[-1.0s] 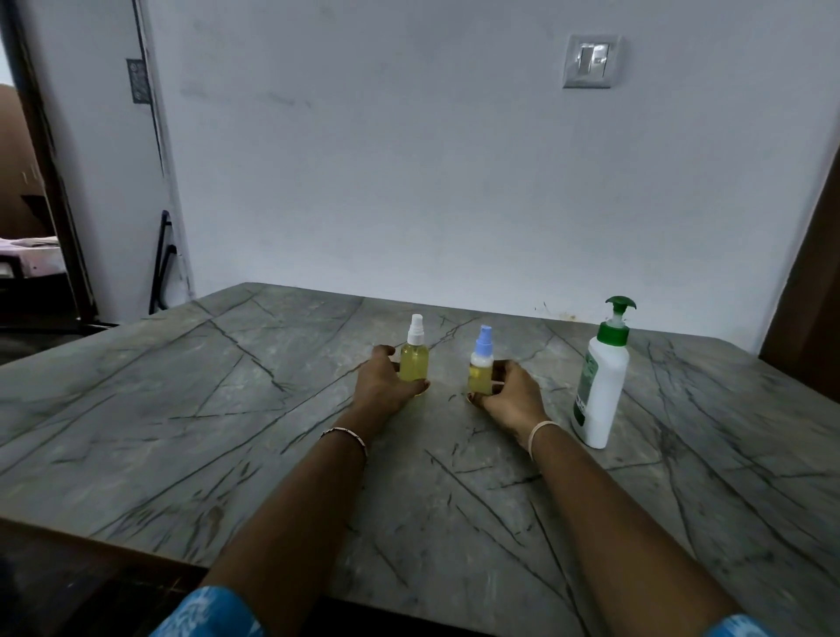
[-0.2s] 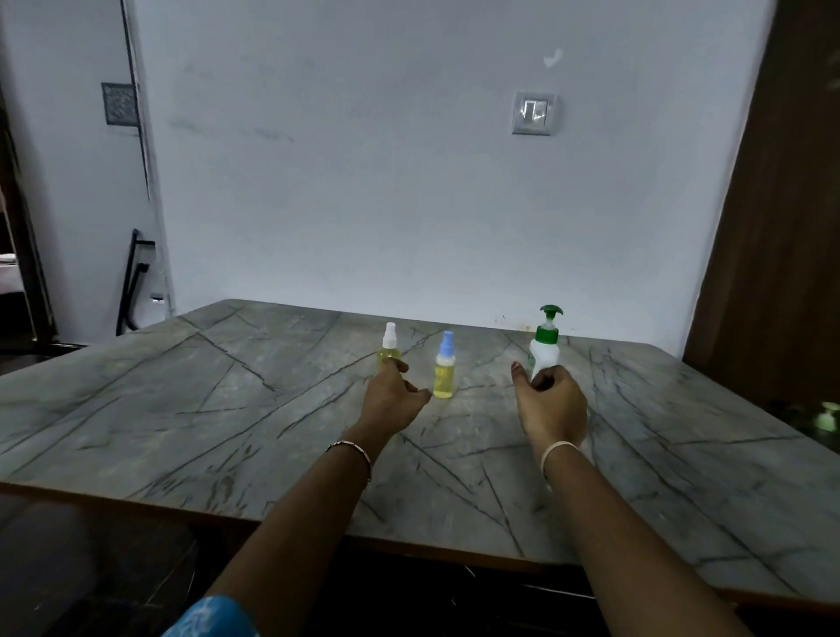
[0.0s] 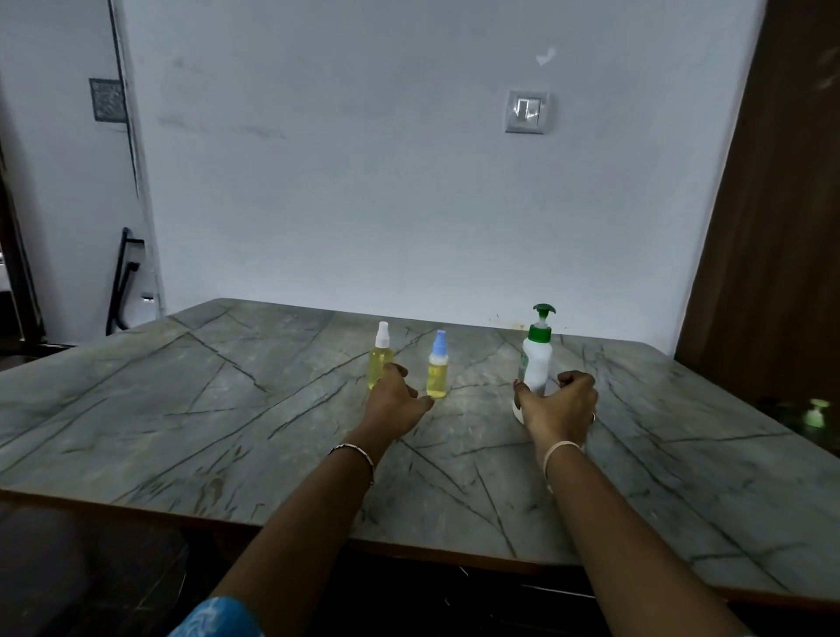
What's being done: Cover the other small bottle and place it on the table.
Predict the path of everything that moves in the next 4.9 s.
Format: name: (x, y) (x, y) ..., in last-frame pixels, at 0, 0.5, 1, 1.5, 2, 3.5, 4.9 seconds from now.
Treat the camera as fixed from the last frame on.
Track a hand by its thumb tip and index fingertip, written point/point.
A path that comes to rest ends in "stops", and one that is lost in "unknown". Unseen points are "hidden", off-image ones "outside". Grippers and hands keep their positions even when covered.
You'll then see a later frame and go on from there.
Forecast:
white Dettol bottle with green pump: (534, 368) (529, 367) (514, 359) stops
left hand: (437, 396)/(406, 372) (439, 390)/(412, 366) (443, 393)/(417, 365) (442, 392)/(421, 365) (441, 393)/(421, 357) (524, 376)/(498, 351) (525, 378)/(498, 350)
right hand: (514, 381)/(558, 378) (505, 385)/(535, 378) (512, 388)/(508, 369) (518, 392)/(506, 370) (524, 394)/(513, 367) (511, 302)/(520, 298) (515, 311)/(519, 292)

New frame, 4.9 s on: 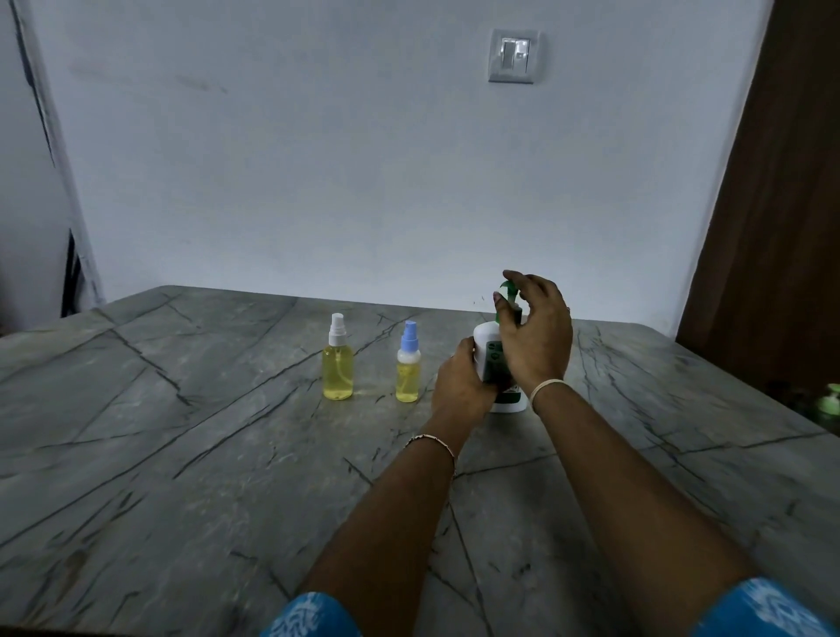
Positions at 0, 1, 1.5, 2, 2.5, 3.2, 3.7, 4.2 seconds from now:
left hand: (515, 378)/(482, 344) (496, 400)/(461, 355) (479, 429)/(455, 392) (461, 459)/(443, 415) (477, 432)/(456, 391) (508, 399)/(484, 361) (490, 381)/(478, 356) (477, 377)/(466, 353)
right hand: (501, 296)/(506, 272) (491, 345)/(542, 299) (482, 413)/(523, 372) (477, 451)/(493, 415) (504, 401)/(545, 367) (523, 382)/(512, 363) (495, 374)/(512, 344) (496, 369)/(515, 347)

